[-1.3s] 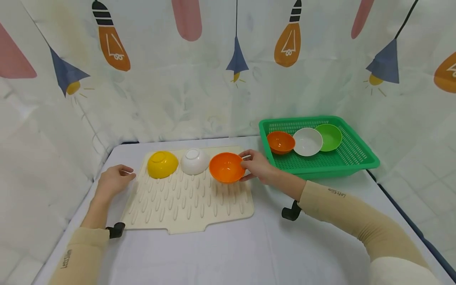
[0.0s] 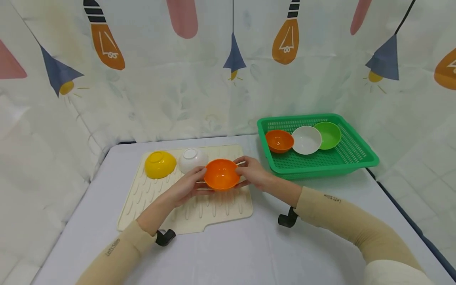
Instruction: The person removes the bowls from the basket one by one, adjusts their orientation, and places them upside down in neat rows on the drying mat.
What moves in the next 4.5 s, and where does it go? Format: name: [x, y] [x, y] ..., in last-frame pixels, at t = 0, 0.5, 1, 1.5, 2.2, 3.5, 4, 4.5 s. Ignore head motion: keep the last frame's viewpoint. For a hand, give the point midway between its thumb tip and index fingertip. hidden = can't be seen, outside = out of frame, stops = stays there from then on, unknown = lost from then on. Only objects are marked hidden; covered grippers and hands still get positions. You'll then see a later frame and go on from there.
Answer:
left hand: [202, 170] [204, 168] [204, 167] [204, 166] [203, 169] [211, 193] [214, 188] [218, 178]

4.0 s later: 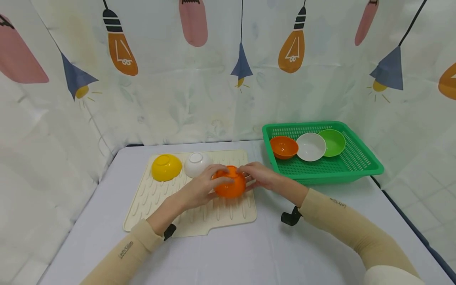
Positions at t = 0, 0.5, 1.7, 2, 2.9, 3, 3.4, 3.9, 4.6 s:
orange bowl: [229, 182] [230, 178] [228, 158] [228, 158] [229, 162] stops
left hand: [219, 191] [223, 181] [219, 161] [219, 161] [220, 163] [219, 161] [206, 158] [181, 162] [133, 166]
right hand: [229, 174] [230, 167] [223, 159] [224, 158] [225, 163] [226, 164] [229, 167] [255, 150] [301, 127]

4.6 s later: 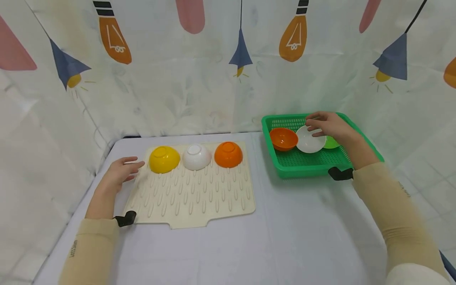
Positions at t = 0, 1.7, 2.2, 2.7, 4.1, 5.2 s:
green bowl: [332, 142] [332, 142] [329, 135] hidden [275, 130] [233, 156]
left hand: [129, 159] [130, 171] [129, 172] [129, 173] [129, 174] [131, 165]

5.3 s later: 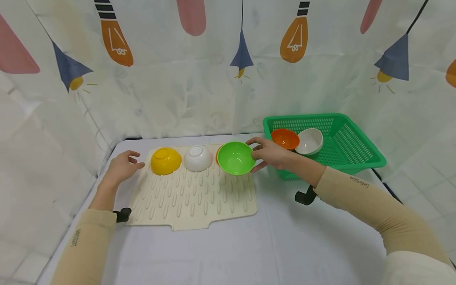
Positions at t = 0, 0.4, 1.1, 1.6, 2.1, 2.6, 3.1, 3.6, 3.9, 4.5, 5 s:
green bowl: [236, 158] [234, 161] [232, 165] [231, 165] [230, 169] [229, 170] [231, 172] stops
left hand: [133, 161] [168, 153] [211, 158] [211, 157] [211, 162] [215, 175] [219, 183] stops
right hand: [241, 152] [240, 155] [238, 159] [236, 160] [235, 157] [234, 157] [231, 159] [232, 165] stops

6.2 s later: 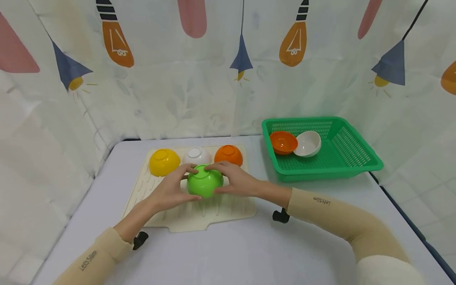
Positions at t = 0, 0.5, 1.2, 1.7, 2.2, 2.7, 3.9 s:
green bowl: [204, 182] [183, 186] [156, 189] stops
left hand: [192, 187] [169, 193] [142, 196] [139, 196] [141, 187] [126, 172] [126, 180]
right hand: [201, 183] [177, 188] [149, 192] [147, 192] [158, 192] [178, 198] [238, 152]

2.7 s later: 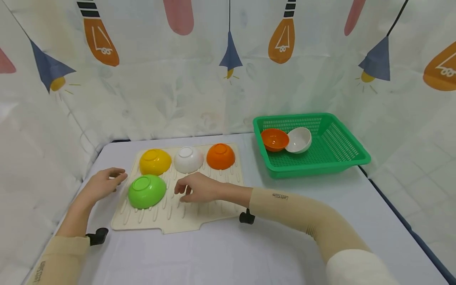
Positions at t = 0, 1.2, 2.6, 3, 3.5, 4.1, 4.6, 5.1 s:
white bowl: [299, 140] [299, 140] [299, 140] [297, 140] [302, 139] [307, 129] [286, 126] [257, 135]
right hand: [170, 200] [229, 150] [299, 122] [301, 129] [308, 129] [314, 122] [292, 118] [263, 127]

